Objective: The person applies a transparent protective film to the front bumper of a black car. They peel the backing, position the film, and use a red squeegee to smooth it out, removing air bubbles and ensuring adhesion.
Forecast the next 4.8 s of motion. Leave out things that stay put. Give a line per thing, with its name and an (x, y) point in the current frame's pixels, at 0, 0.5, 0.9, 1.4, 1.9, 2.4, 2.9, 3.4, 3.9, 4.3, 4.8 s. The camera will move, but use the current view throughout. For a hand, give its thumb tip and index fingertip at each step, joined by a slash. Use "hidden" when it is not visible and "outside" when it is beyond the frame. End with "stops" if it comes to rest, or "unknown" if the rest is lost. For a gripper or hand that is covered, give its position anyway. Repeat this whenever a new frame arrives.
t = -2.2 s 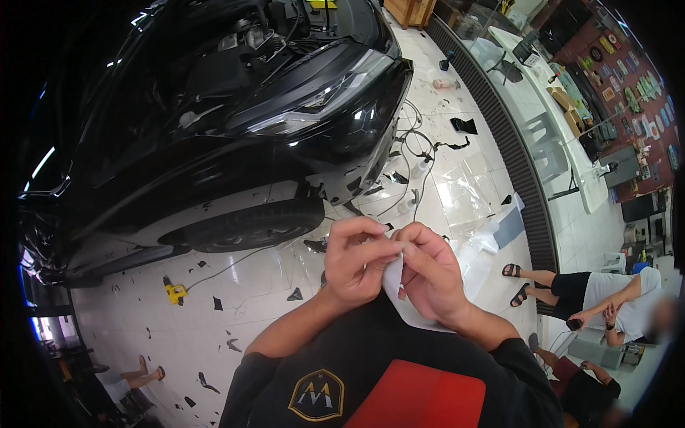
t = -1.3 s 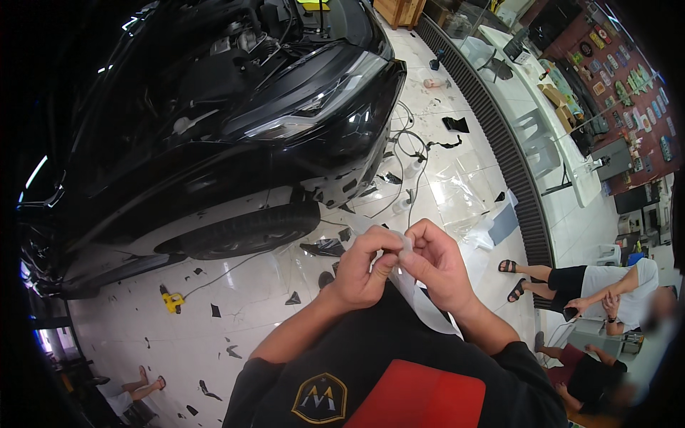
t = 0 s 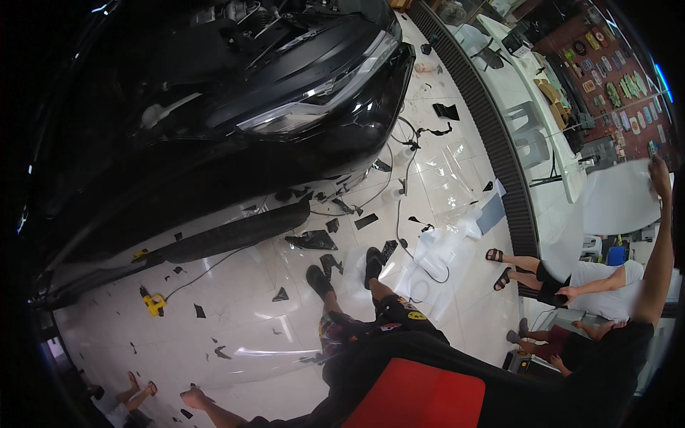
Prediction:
transparent protective film: (605, 205) (527, 223) (436, 214) (391, 245) (383, 243) (412, 233) (436, 231) (416, 253) (381, 289) (397, 273) (436, 229)
white backing sheet: (605, 205) (527, 223) (436, 214) (391, 245) (383, 243) (412, 233) (436, 231) (416, 253) (381, 289) (397, 273) (436, 229)
thin clear liner sheet: (262, 362) (267, 334) hidden hidden hidden hidden hidden hidden hidden hidden hidden
white spray bottle with black trigger: (407, 153) (407, 153) (407, 153) (407, 153) (411, 145) (459, 132) (470, 106) (448, 126) (342, 190) (441, 178) (469, 107)
left hand: (186, 385)/(189, 389) (224, 349)/(216, 342) (423, 279)/(401, 244) (397, 267)/(372, 263) (387, 265)/(377, 260) (418, 254)/(402, 253) (441, 264)/(424, 249) (410, 299)/(403, 267) (366, 321)/(361, 293) (376, 314)/(386, 288) (419, 263)/(421, 243)
right hand: (651, 158)/(651, 148) (541, 218)/(540, 213) (418, 238)/(421, 236) (410, 198)/(409, 197) (414, 146)/(417, 139) (455, 136)/(461, 125) (456, 86)/(454, 64) (426, 104)/(417, 79) (320, 169)/(311, 121) (426, 144)/(429, 112) (458, 67)/(452, 56)

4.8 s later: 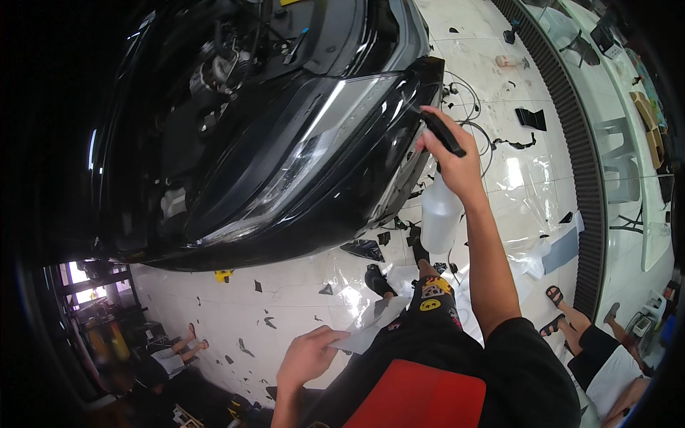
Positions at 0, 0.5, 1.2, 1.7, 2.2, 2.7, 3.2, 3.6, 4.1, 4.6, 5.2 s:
transparent protective film: (372, 324) (387, 309) (351, 358) (340, 338) (331, 349) (324, 354) (306, 373) (300, 372) (303, 364) (308, 356) (337, 386)
white backing sheet: (372, 324) (387, 309) (351, 358) (340, 338) (331, 349) (324, 354) (306, 373) (300, 372) (303, 364) (308, 356) (337, 386)
white spray bottle with black trigger: (441, 193) (430, 221) (345, 305) (309, 318) (314, 325) (299, 329) (295, 352) (278, 347) (282, 355) (286, 329) (328, 333)
red squeegee: (420, 398) (420, 398) (420, 398) (367, 194) (377, 108) (397, 88) (219, 235) (289, 173) (325, 261) (367, 414) (450, 398)
left hand: (332, 350)/(346, 335) (349, 345)/(358, 309) (344, 358)/(342, 324) (308, 363)/(304, 332) (309, 368)/(302, 346) (296, 373)/(289, 353) (289, 376)/(284, 359) (281, 381)/(276, 363) (280, 374)/(276, 356) (283, 365)/(278, 345) (317, 389)/(326, 367)
right hand: (426, 130)/(424, 110) (404, 187)/(399, 160) (365, 328)/(334, 286) (355, 203)/(346, 184) (371, 114)/(368, 104) (387, 96)/(387, 94) (230, 254)/(221, 240) (270, 217)/(269, 200) (309, 297)/(301, 293) outside (331, 359)/(287, 344)

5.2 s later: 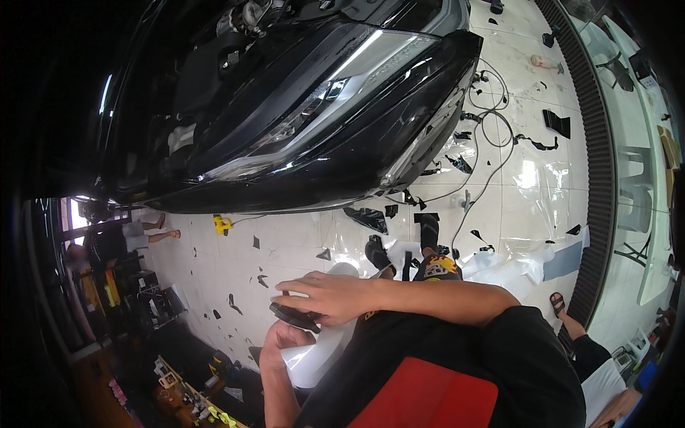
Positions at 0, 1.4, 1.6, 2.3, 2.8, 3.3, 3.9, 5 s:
transparent protective film: (321, 353) (351, 337) (343, 337) (297, 340) (299, 320) (333, 285) (349, 302) (311, 391)
white backing sheet: (321, 353) (351, 337) (343, 337) (297, 340) (299, 320) (333, 285) (349, 302) (311, 391)
white spray bottle with black trigger: (321, 294) (466, 173) (462, 171) (258, 250) (423, 254) (446, 236) hidden hidden
left hand: (300, 353)/(313, 331) (316, 355)/(321, 298) (308, 355)/(315, 299) (282, 350)/(282, 303) (284, 318)/(286, 300) (292, 323)/(284, 301) (326, 319)/(298, 290) (309, 380)/(301, 376)
right hand: (320, 322)/(275, 299) (457, 111)/(445, 84) (459, 110)/(448, 82) (237, 240)/(217, 216) (417, 244)/(423, 243) (447, 235)/(447, 232) (343, 315)/(344, 297) (321, 388)/(312, 381)

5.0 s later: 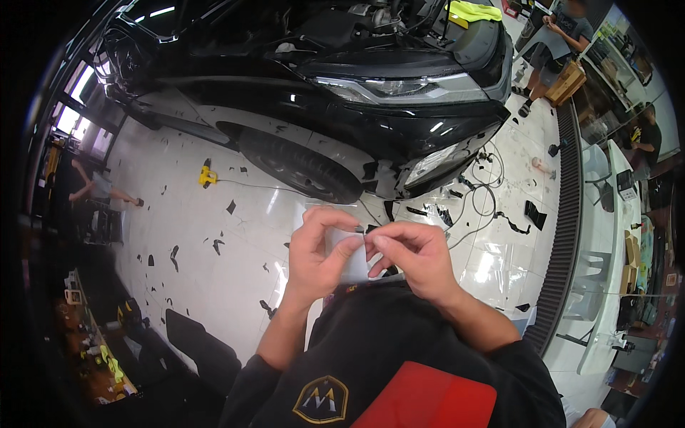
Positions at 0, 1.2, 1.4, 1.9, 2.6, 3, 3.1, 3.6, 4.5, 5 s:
transparent protective film: (353, 257) (363, 248) (362, 246) (359, 247) (363, 250) (354, 216) (354, 214) (339, 194) (339, 187) (242, 223)
white backing sheet: (353, 257) (363, 248) (361, 247) (359, 247) (363, 250) (364, 205) (361, 208) (340, 192) (341, 184) (297, 188)
left hand: (360, 240)/(355, 231) (374, 256)/(358, 244) (371, 256)/(356, 244) (368, 257)/(355, 245) (367, 247)/(352, 235) (329, 239)/(330, 229) (321, 239)/(323, 228) (311, 224)/(318, 226) (305, 229)/(314, 234) (196, 255)/(198, 244)
right hand: (378, 243)/(364, 241) (378, 245)/(363, 245) (377, 243)/(361, 244) (374, 243)/(359, 245) (373, 241)/(360, 244) (335, 239)/(331, 234) (329, 240)/(326, 234) (335, 231)/(333, 227) (325, 214)/(324, 221) (341, 166)/(325, 166)

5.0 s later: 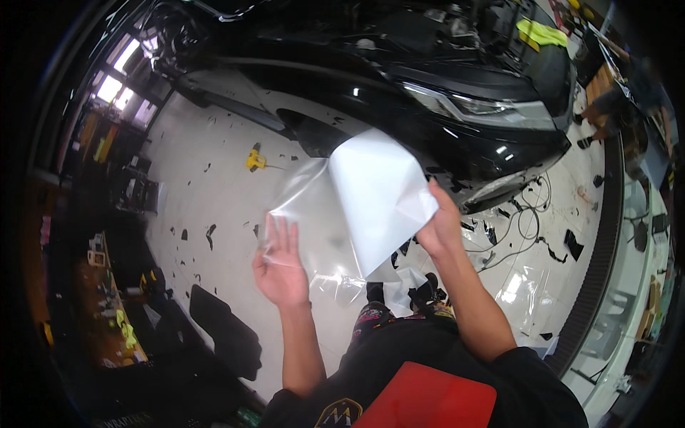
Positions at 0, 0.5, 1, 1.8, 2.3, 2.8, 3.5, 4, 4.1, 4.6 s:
transparent protective film: (321, 225) (303, 200) (303, 200) (153, 224) (162, 243) (165, 223) (174, 180) (209, 210) (202, 211) (167, 208)
white backing sheet: (380, 195) (380, 165) (385, 162) (315, 267) (376, 308) (392, 278) stops
white spray bottle with black trigger: hidden hidden hidden (465, 274) (465, 274) (478, 276) (470, 265) (381, 279) (365, 275) (244, 246)
left hand: (262, 250)/(268, 240) (260, 209)/(306, 188) (244, 191)/(269, 173) (129, 183)/(138, 177) (137, 200)/(143, 196) (155, 190)/(160, 186) (134, 160)/(148, 151) (98, 162)/(123, 148) (98, 166)/(122, 152) (115, 164)/(134, 157)
right hand: (430, 180)/(413, 177) (400, 150)/(381, 148) (418, 152)/(398, 145) (434, 253)/(434, 255) (416, 275)/(416, 273) (475, 273)/(478, 277) (461, 269)/(465, 244) (358, 274)/(345, 254) (339, 267)/(325, 247) (245, 236)/(219, 212)

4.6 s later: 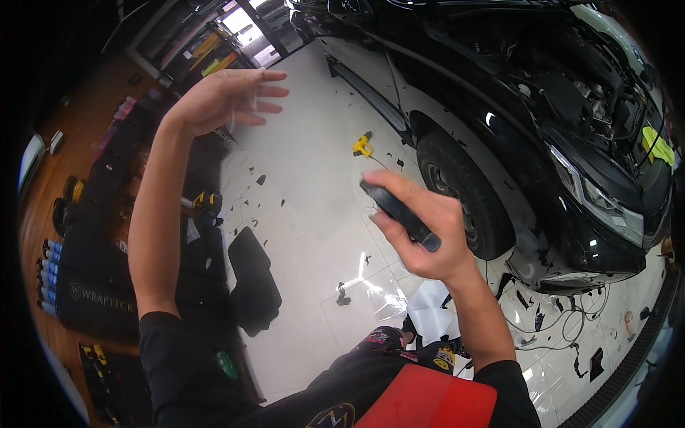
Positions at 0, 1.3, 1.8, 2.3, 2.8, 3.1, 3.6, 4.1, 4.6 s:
transparent protective film: (294, 144) (336, 109) (394, 161) (372, 182) (381, 230) (388, 221) (426, 234) (450, 271) (517, 339)
white spray bottle with black trigger: (409, 230) (417, 232) (559, 312) (553, 339) (524, 332) (514, 338) hidden hidden hidden
left hand: (262, 70)/(279, 78) (277, 30)/(294, 40) (324, 88)/(332, 97) (323, 128)/(323, 131) (347, 156)/(337, 152) (346, 176)/(344, 168) (406, 211)/(404, 210) (448, 309)/(447, 278) (496, 271)/(523, 270)
right hand: (383, 217)/(376, 180) (403, 216)/(392, 180) (562, 270)/(571, 244) (555, 340)/(552, 341) (522, 332)/(524, 333) (513, 342)/(519, 343) (448, 226)/(436, 241) (462, 229)/(466, 239) (579, 351)/(600, 355)

